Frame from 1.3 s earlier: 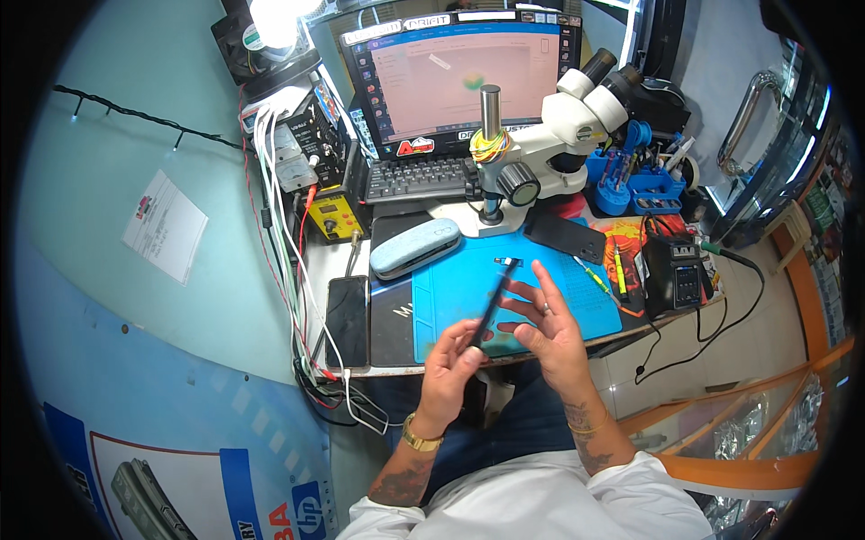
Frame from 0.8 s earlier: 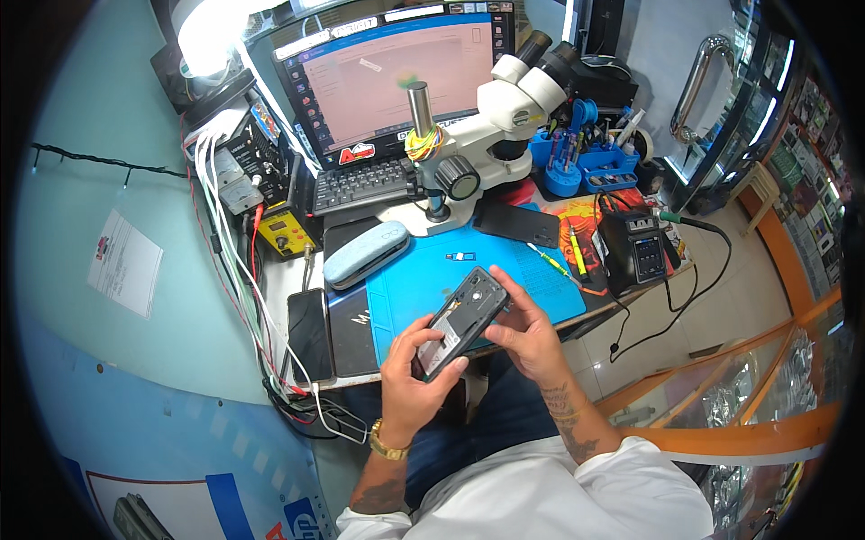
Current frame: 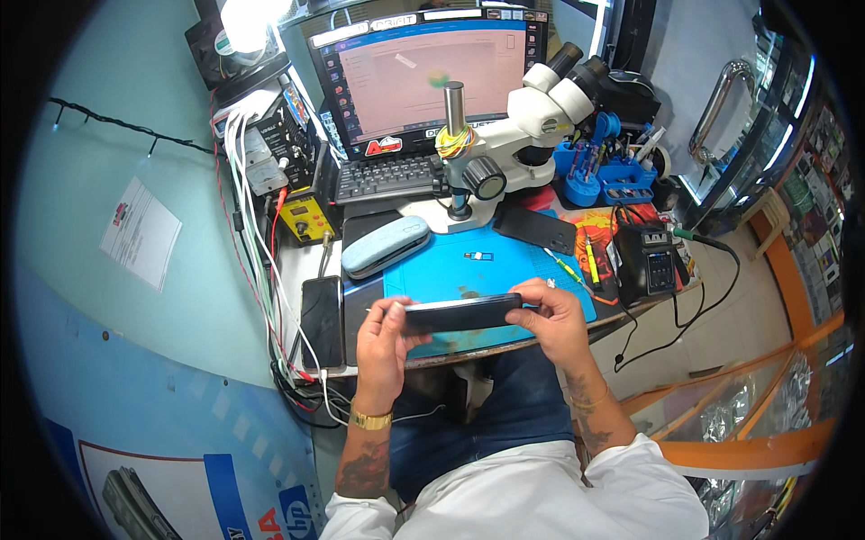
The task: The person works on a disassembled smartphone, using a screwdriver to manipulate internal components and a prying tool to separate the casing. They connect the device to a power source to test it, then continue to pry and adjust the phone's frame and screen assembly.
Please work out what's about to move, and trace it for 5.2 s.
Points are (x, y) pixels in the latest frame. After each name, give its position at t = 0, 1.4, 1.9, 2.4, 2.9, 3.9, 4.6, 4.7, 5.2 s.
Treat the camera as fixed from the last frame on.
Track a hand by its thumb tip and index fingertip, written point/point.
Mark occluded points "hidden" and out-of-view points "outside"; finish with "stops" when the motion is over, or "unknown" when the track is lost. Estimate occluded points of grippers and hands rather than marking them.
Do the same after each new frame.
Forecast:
black smartphone body: (459, 316) (420, 318) (425, 317) (426, 323) (424, 327) (431, 288) (459, 294) (451, 289) (467, 285)
black phone midframe: (459, 302) (421, 316) (427, 314) (428, 319) (427, 322) (433, 272) (459, 288) (455, 284) (470, 278)
green and yellow prying knife: (569, 270) (569, 270) (569, 270) (569, 270) (569, 270) (569, 270) (566, 271) (569, 269) (563, 222)
left hand: (395, 307)/(412, 298) (424, 308)/(379, 283) (419, 311)/(395, 277) (423, 319)/(402, 282) (408, 308)/(421, 300) (449, 309)/(401, 273) (440, 292)/(437, 275) (425, 277)/(430, 260) (456, 263)/(460, 251)
right hand: (504, 319)/(507, 299) (483, 351)/(458, 312) (492, 360)/(463, 312) (492, 365)/(461, 337) (499, 361)/(457, 328) (456, 293)/(455, 273) (577, 281)/(580, 274) (578, 280)/(580, 274) (548, 248)/(541, 228)

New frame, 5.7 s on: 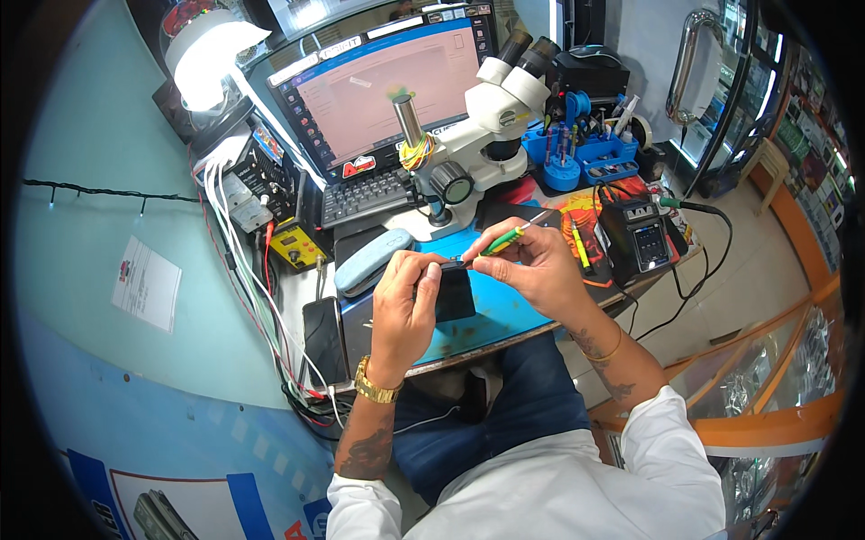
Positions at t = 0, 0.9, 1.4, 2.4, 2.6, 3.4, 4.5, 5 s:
black smartphone body: (451, 290) (449, 292) (456, 294) (454, 295) (455, 298) (443, 296) (430, 302) (433, 303)
black phone midframe: (451, 281) (449, 285) (455, 286) (457, 288) (458, 291) (444, 287) (432, 293) (435, 292)
green and yellow prying knife: (506, 240) (494, 305) (525, 271) (504, 310) (512, 300) (507, 316) (479, 348) (480, 343)
left hand: (435, 268)/(440, 264) (451, 271)/(444, 275) (448, 270)/(440, 280) (444, 283)/(431, 280) (438, 295)/(431, 282) (459, 278)/(430, 285) (428, 277)/(404, 288) (429, 281)/(409, 287)
right hand: (479, 265)/(475, 252) (477, 298)/(481, 286) (491, 278)/(495, 268) (474, 297)/(483, 288) (484, 292)/(490, 288) (476, 310)/(482, 299) (460, 329)/(469, 329) (462, 330)/(466, 323)

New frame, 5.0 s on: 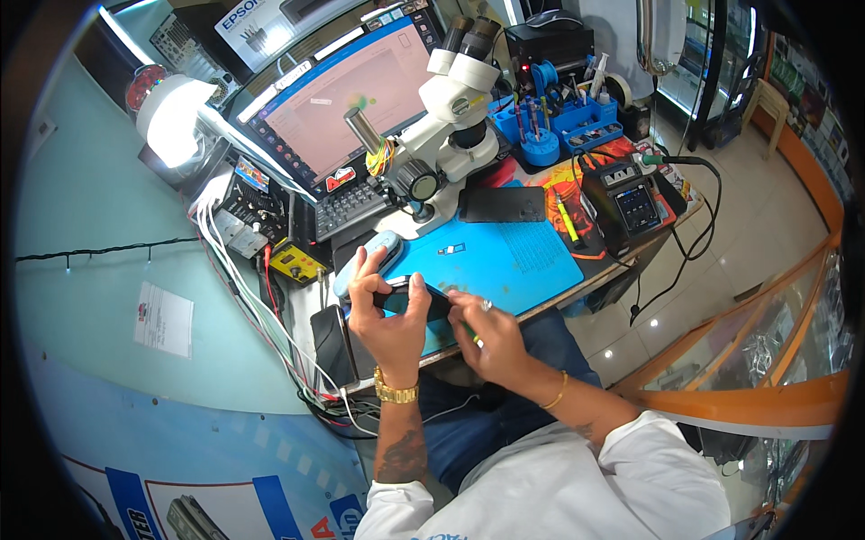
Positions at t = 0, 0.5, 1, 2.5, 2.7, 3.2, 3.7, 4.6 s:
black smartphone body: (415, 300) (417, 296) (414, 321) (413, 343) (415, 350) (399, 357) (390, 320) (390, 304)
black phone midframe: (416, 289) (418, 286) (415, 317) (410, 325) (411, 336) (397, 350) (390, 314) (391, 294)
green and yellow prying knife: (472, 332) (482, 312) (502, 333) (436, 339) (439, 351) (474, 344) (460, 336) (460, 319)
left hand: (410, 278)/(389, 287) (419, 274)/(394, 289) (419, 320)/(387, 319) (468, 345)/(401, 342) (468, 343)/(396, 347) (404, 375)/(343, 359) (376, 319)/(335, 297) (371, 293)/(343, 273)
right hand: (454, 321)/(455, 314) (463, 310)/(467, 301) (473, 328)/(465, 324) (445, 347)/(400, 311) (450, 354)/(404, 330) (463, 346)/(443, 332) (457, 336)/(438, 318) (456, 325)/(430, 305)

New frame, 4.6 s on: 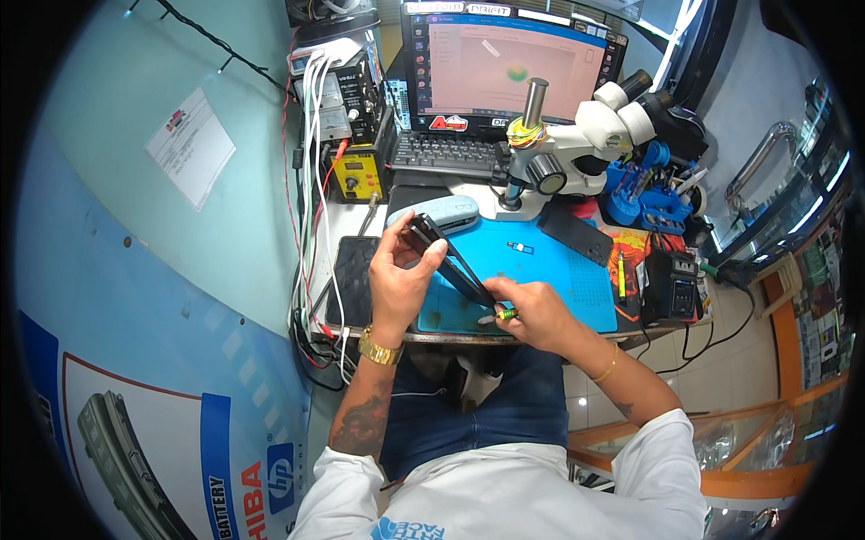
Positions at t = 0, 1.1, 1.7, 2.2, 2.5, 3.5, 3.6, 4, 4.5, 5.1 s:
black smartphone body: (449, 267) (439, 274) (438, 271) (438, 272) (436, 271) (451, 283) (456, 284) (477, 295) (483, 294) (492, 302)
black phone midframe: (456, 258) (443, 261) (441, 258) (442, 257) (440, 256) (452, 264) (459, 267) (479, 288) (485, 290) (495, 297)
green and yellow prying knife: (506, 313) (523, 291) (525, 299) (519, 304) (505, 327) (527, 316) (534, 321) (554, 352) (532, 290) (575, 291)
left hand: (439, 246)/(416, 212) (412, 244)/(399, 232) (411, 246)/(400, 235) (411, 241)/(406, 242) (408, 243)/(404, 244) (417, 265)/(396, 244) (423, 269)/(401, 242) (444, 288)/(428, 249) (453, 254)/(442, 229) (502, 327)/(522, 269)
right hand: (495, 317)/(487, 287) (514, 293)/(503, 284) (505, 299)/(502, 290) (500, 299)/(502, 287) (488, 309)/(492, 301) (509, 306)/(513, 292) (515, 310)/(518, 297) (541, 345)/(533, 338) (521, 299)/(510, 284) (570, 295)/(574, 285)

